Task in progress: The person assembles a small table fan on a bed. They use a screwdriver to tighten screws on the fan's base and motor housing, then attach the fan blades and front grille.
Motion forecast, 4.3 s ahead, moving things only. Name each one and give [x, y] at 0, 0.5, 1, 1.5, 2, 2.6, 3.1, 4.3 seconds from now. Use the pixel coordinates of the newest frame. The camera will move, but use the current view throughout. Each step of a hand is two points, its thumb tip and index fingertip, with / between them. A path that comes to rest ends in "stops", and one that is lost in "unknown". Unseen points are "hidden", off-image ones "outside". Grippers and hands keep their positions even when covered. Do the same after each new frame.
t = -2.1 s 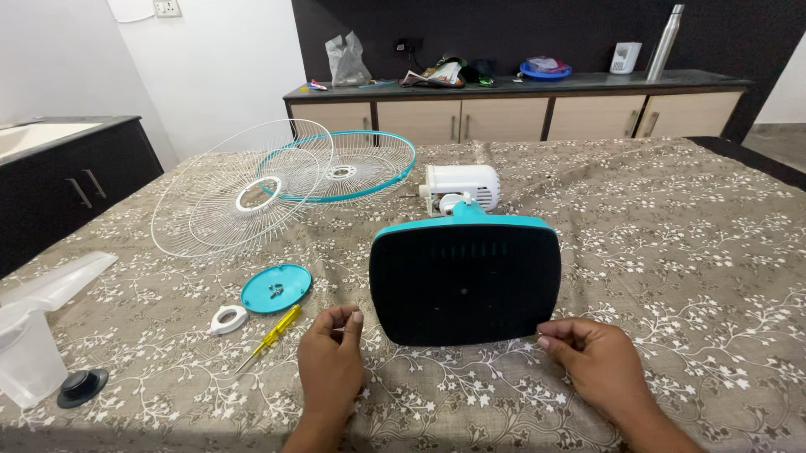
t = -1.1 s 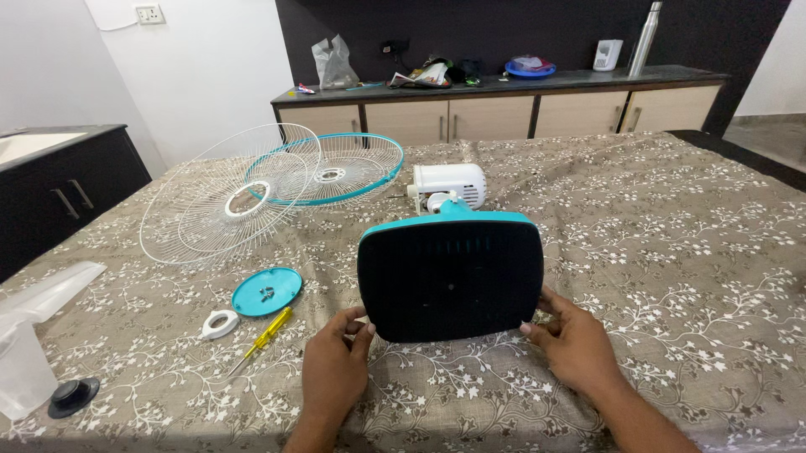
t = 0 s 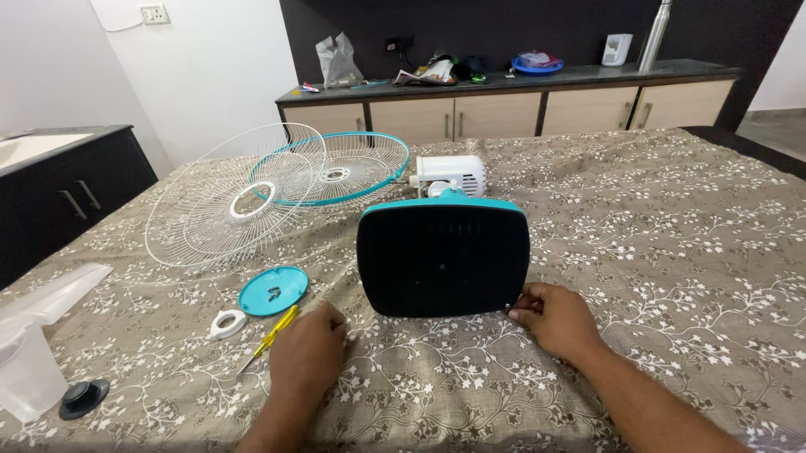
yellow screwdriver: [271, 337] [278, 322] [300, 313] [473, 350] [536, 328] [538, 332] [539, 330] [533, 313]
left hand: [344, 328]/[338, 327] [282, 331]/[272, 312] [292, 327]/[286, 316] [457, 350]/[462, 330] [399, 296]/[369, 269] [395, 295]/[373, 274] [397, 295]/[374, 275] [404, 298]/[377, 278]
right hand: [511, 316]/[516, 306] [514, 314]/[519, 300] [543, 305]/[549, 286] [483, 364]/[479, 330] [545, 347]/[544, 326] [548, 350]/[547, 330] [551, 348]/[550, 330] [536, 311]/[549, 339]

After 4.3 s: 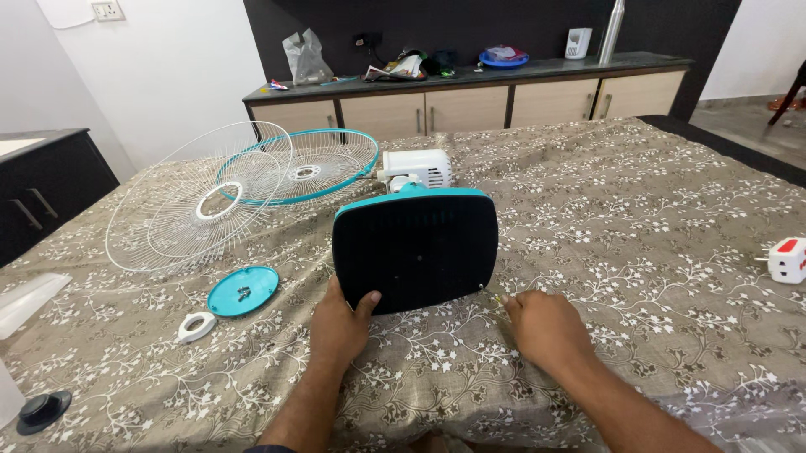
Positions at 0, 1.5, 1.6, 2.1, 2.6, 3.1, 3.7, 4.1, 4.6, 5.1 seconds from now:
yellow screwdriver: [501, 301] [502, 300] [501, 299] [505, 299] [517, 283] [519, 279] [518, 275] [526, 278] [516, 279] [513, 301]
small silver screw: [481, 287] [483, 283] [483, 282] [487, 282] [497, 269] stops
left hand: [377, 293]/[350, 275] [378, 295]/[350, 270] [379, 294]/[350, 269] [385, 297]/[357, 277] [404, 317]/[387, 293] [401, 318]/[387, 305] [400, 318]/[390, 303] [400, 321]/[391, 304] [401, 320]/[389, 304] [353, 322]/[346, 292]
right hand: [504, 298]/[518, 325] [504, 310]/[514, 310] [496, 307]/[508, 308] [498, 310]/[504, 309] [521, 281]/[528, 294] [526, 286]/[531, 290] [534, 281]/[531, 283] [522, 286]/[531, 277] [525, 272]/[510, 288] [500, 305]/[520, 305]

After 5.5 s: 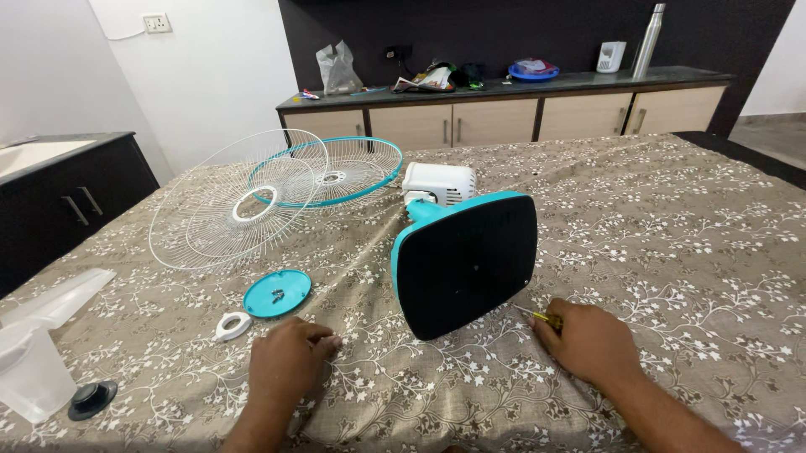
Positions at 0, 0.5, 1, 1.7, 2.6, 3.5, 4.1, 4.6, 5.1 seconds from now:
yellow screwdriver: [544, 317] [534, 329] [453, 310] [462, 250] [436, 247] [442, 289] [441, 284] [430, 270] [430, 274]
small silver screw: hidden hidden [427, 312] [420, 267] [408, 260] stops
left hand: [335, 341]/[328, 340] [381, 334]/[375, 337] [430, 310]/[437, 326] [415, 265]/[409, 218] [408, 265]/[409, 220] [405, 261]/[401, 221] [407, 261]/[403, 223] [407, 260]/[403, 221] [403, 261]/[399, 226]
right hand: [534, 323]/[556, 326] [510, 333]/[521, 321] [430, 320]/[430, 311] [442, 262]/[436, 265] [413, 258]/[411, 255] [436, 297]/[434, 265] [443, 296]/[453, 277] [439, 272]/[451, 274] [438, 277]/[444, 298]

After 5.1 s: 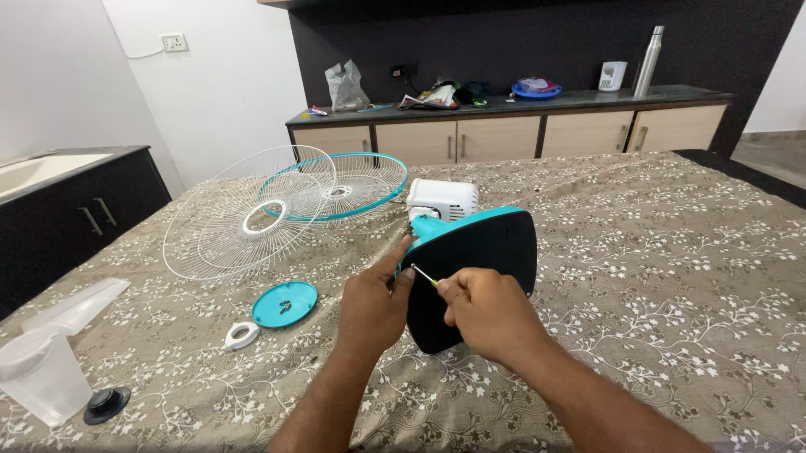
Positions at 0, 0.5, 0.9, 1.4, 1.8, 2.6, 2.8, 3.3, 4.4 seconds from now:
yellow screwdriver: [436, 284] [434, 279] [438, 279] [436, 298] [432, 286] [433, 294] [438, 301] [426, 287] [450, 305]
left hand: [409, 272]/[405, 239] [409, 266]/[404, 245] [411, 266]/[405, 245] [407, 270]/[403, 249] [409, 269]/[404, 249] [403, 272]/[399, 249] [410, 284]/[394, 253] [421, 315]/[390, 259] [424, 316]/[392, 256]
right hand: [443, 288]/[449, 308] [443, 279]/[449, 298] [438, 290]/[464, 296] [433, 291]/[442, 306] [437, 288]/[439, 306] [437, 280]/[428, 307] [443, 289]/[445, 301] [431, 290]/[431, 310] [448, 286]/[449, 300]

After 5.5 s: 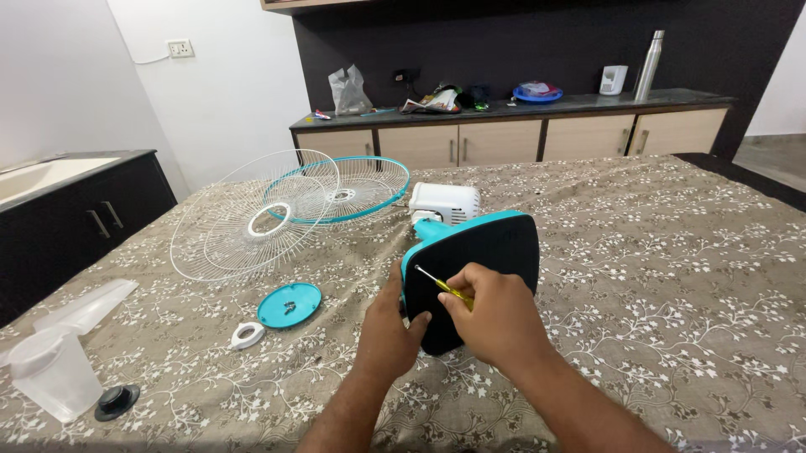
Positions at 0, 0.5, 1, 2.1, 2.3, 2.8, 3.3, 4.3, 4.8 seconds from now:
yellow screwdriver: [448, 291] [443, 294] [438, 287] [494, 342] [495, 344] [496, 345] [495, 348] [493, 347] [495, 358]
round teal cap holding screws: [290, 306] [290, 306] [290, 306] [290, 306] [290, 306] [290, 306] [289, 300] [295, 348] [313, 361]
left hand: [427, 315]/[393, 255] [428, 318]/[395, 257] [428, 316]/[395, 256] [283, 345]/[278, 332] [291, 350]/[289, 340] [285, 343]/[281, 339] [277, 315]/[273, 310] [266, 374]/[270, 375] [285, 385]/[286, 384]
right hand: [443, 293]/[453, 286] [453, 281]/[438, 300] [438, 298]/[450, 301] [488, 357]/[501, 357] [489, 358]/[502, 356] [488, 357]/[506, 355] [489, 358]/[502, 352] [487, 361]/[502, 360] [482, 363]/[504, 366]

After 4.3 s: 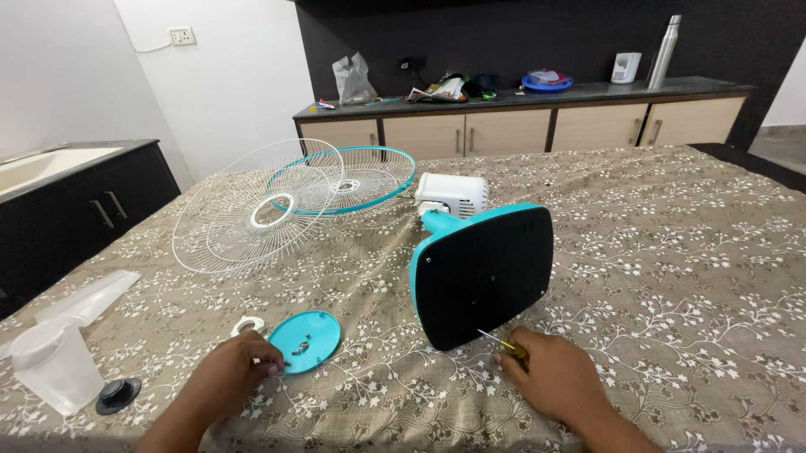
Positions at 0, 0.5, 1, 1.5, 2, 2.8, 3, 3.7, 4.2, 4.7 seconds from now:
teal table fan body with black base: [479, 260] [479, 260] [479, 260] [479, 260] [485, 260] [530, 231] [552, 216] [579, 223] [633, 223] [625, 219]
yellow screwdriver: [506, 344] [509, 354] [512, 354] [521, 338] [538, 331] [569, 300] [621, 276] [539, 262] [576, 241] [585, 250]
round teal cap holding screws: [304, 342] [322, 356] [316, 345] [309, 339] stops
left hand: [274, 368]/[278, 369] [293, 380]/[294, 379] [306, 378]/[297, 375] [356, 365]/[346, 347] [453, 356]/[427, 294] [468, 372]/[449, 328] [463, 368]/[444, 326] [465, 347]/[453, 317] [381, 286]/[403, 280] [394, 278]/[398, 280]
right hand: [500, 358]/[516, 356] [495, 360]/[518, 363] [497, 358]/[511, 354] [506, 339]/[521, 351] [505, 337]/[529, 318] [544, 308]/[590, 264] [597, 286]/[649, 245] [507, 256]/[518, 261] [594, 195]/[577, 212] [592, 211]/[581, 227]

